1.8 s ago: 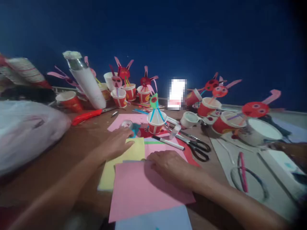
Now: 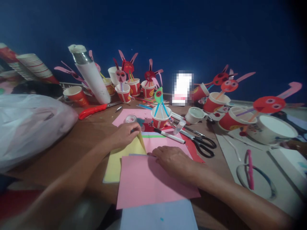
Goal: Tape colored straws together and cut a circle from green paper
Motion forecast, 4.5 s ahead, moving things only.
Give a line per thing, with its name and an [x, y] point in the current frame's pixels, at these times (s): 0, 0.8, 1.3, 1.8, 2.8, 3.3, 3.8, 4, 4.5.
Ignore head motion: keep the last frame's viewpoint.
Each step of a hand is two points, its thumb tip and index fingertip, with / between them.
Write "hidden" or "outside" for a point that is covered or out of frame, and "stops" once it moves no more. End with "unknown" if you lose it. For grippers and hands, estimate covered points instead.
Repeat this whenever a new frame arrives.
pink paper sheet: [153, 181] [149, 169] [150, 171] [156, 178] [159, 181] [162, 179] [163, 184] [162, 185] [162, 187]
yellow paper sheet: [120, 158] [114, 173] [116, 176] [120, 181] [120, 183] [124, 182] [124, 185] [124, 185] [125, 188]
pale blue paper sheet: [158, 216] [159, 202] [154, 205] [165, 206] [168, 209] [173, 207] [175, 210] [175, 211] [185, 213]
green paper sheet: [152, 136] [143, 139] [137, 141] [135, 148] [129, 152] [119, 175] [117, 172] [114, 180] [114, 180]
bright blue paper sheet: [140, 122] [140, 122] [135, 135] [140, 123] [137, 146] [133, 139] [132, 138] [132, 140] [131, 136]
pink paper with a cut edge: [161, 143] [161, 143] [161, 143] [156, 141] [156, 141] [152, 143] [148, 146] stops
white marker with black cap: [169, 135] [169, 135] [169, 135] [169, 135] [169, 135] [169, 135] [169, 135] [169, 135] [169, 143]
left hand: [138, 132]/[141, 133] [147, 136]/[150, 142] [138, 131]/[139, 132] [144, 137]/[142, 134] [143, 137]/[143, 137] [143, 138]/[145, 138] [137, 138]/[140, 136] [143, 135]/[145, 134] [158, 146]/[158, 145]
right hand: [160, 159]/[154, 158] [159, 148]/[155, 147] [161, 153]/[155, 150] [164, 155]/[159, 155] [167, 159]/[159, 157] [169, 157]/[159, 154] [169, 160]/[160, 157] [167, 160]/[160, 158] [165, 159]/[160, 157]

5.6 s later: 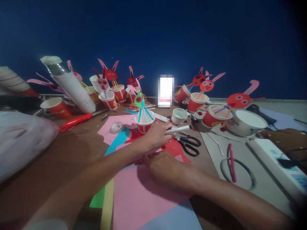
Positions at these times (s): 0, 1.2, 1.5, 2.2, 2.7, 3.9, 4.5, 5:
pink paper sheet: [148, 196] [147, 197] [148, 190] [148, 179] [146, 173] [143, 161] [140, 163] [140, 165]
yellow paper sheet: [109, 201] [101, 204] [102, 200] [107, 192] [106, 181] [106, 165] [102, 168] [100, 165]
pale blue paper sheet: [173, 218] [160, 225] [150, 221] [152, 210] [145, 207] [140, 196] [136, 196] [131, 183]
green paper sheet: [98, 198] [98, 198] [98, 198] [99, 190] [98, 189] [99, 199] [98, 201] [96, 195]
bright blue paper sheet: [117, 144] [117, 144] [117, 144] [112, 152] [114, 147] [104, 151] stops
pink paper with a cut edge: hidden [139, 153] [134, 157] hidden hidden hidden hidden hidden
white marker with black cap: [174, 130] [124, 141] [126, 150] [116, 137] [114, 138] [112, 130] [119, 132] [137, 150]
left hand: [174, 136]/[175, 135] [126, 147]/[126, 149] [127, 156]/[132, 157] [122, 143]/[119, 147] [119, 144]/[117, 149] [116, 135]/[113, 141] [119, 136]/[118, 142] [137, 151]/[141, 154]
right hand: [150, 165]/[144, 162] [152, 169]/[143, 167] [153, 162]/[145, 162] [151, 156]/[148, 155] [151, 154]/[150, 153] [149, 146]/[146, 146] [133, 166]/[136, 144] [141, 154]/[136, 144]

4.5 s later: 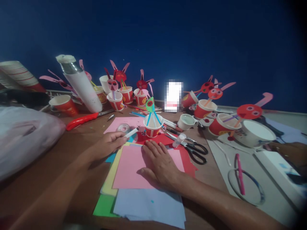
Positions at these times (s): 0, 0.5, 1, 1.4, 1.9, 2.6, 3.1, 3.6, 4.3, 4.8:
pale blue paper sheet: [150, 205] [184, 185] stops
white marker with black cap: [129, 135] [145, 154] [141, 149] [144, 150] stops
paper cup with green bunny face: [153, 125] [153, 125] [153, 125] [152, 124] [152, 127] [160, 137] [158, 135] [158, 133] [157, 129] [158, 129]
left hand: [128, 139]/[126, 144] [146, 155]/[149, 158] [137, 125]/[137, 124] [155, 130]/[147, 113] [151, 127]/[153, 112] [156, 140]/[164, 120] [154, 135]/[157, 116] [156, 135]/[160, 114] [153, 134]/[154, 115] [149, 129]/[149, 128]
right hand: [141, 171]/[143, 147] [149, 158]/[145, 148] [152, 154]/[153, 151] [149, 166]/[148, 166] [182, 122]/[175, 124] [167, 125]/[165, 126] [168, 124]/[169, 128] [169, 121]/[166, 123] stops

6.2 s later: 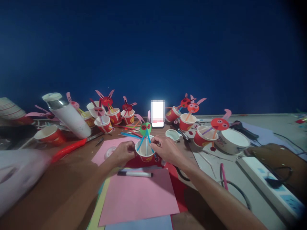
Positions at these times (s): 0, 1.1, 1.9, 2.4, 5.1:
paper cup with green bunny face: [145, 150] [146, 149] [145, 150] [124, 136] hidden
left hand: [134, 154]/[136, 153] [133, 153]/[138, 149] [147, 156]/[146, 139] [124, 141]/[122, 127] unknown
right hand: [153, 144]/[153, 147] [154, 145]/[154, 149] [152, 145]/[148, 145] [155, 138]/[151, 136] [127, 130]/[130, 125]

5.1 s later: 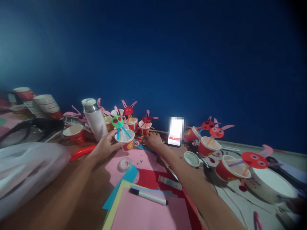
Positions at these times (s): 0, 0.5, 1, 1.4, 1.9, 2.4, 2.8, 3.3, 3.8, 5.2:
paper cup with green bunny face: hidden [125, 138] [127, 136] [140, 135] [141, 136] [141, 137] [138, 138] [141, 137] [141, 136] [137, 135]
bunch of colored straws: [144, 146] [144, 149] [147, 157] [143, 162] [147, 166] stops
right hand: [143, 141]/[146, 137] [149, 146]/[146, 144] [144, 148]/[145, 145] [145, 155]/[143, 149] [150, 143]/[149, 141] [145, 139]/[146, 140] [143, 140]/[144, 141] [147, 139]/[147, 140] [146, 138]/[146, 139] [140, 137]/[141, 135]

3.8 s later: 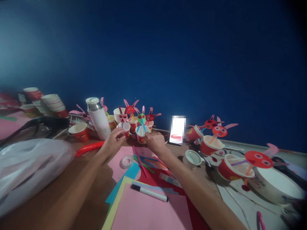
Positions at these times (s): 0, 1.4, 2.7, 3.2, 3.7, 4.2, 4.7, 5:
white straw: hidden hidden [155, 152] [149, 151] [149, 151] [147, 148] [145, 145] [143, 147]
left hand: [124, 137]/[127, 132] [125, 135]/[127, 132] [132, 161]/[137, 162] [131, 163]/[135, 164] [130, 162]/[134, 163] [133, 162]/[137, 163] stops
right hand: [147, 137]/[147, 138] [142, 135]/[142, 133] [161, 148]/[158, 146] [160, 149]/[157, 147] [159, 148]/[156, 147] [159, 148]/[155, 147] [154, 143]/[151, 142] [155, 148]/[152, 148]

